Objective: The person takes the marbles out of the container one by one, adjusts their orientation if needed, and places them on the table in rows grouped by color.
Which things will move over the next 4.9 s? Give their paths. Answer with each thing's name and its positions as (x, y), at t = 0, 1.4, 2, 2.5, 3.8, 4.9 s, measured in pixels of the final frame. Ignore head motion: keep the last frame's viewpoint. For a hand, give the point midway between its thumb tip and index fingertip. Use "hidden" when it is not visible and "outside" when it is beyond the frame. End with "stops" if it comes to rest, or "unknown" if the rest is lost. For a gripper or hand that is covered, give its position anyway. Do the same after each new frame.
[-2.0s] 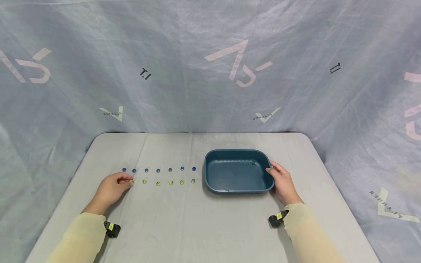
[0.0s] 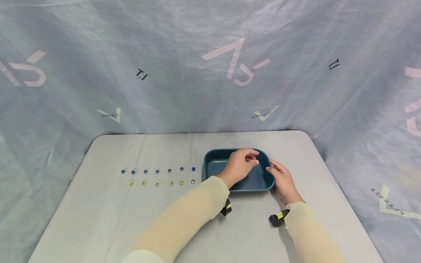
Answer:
green glass marble: hidden hidden hidden (260, 164) (213, 170) (115, 173)
left hand: (259, 158) (255, 165) (256, 167) (261, 165) (214, 171) (114, 174)

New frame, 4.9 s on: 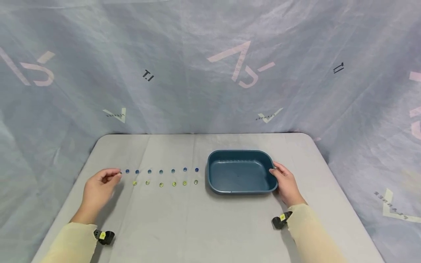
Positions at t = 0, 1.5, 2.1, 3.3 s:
green glass marble: (120, 172) (125, 180) stops
left hand: (120, 173) (124, 181) stops

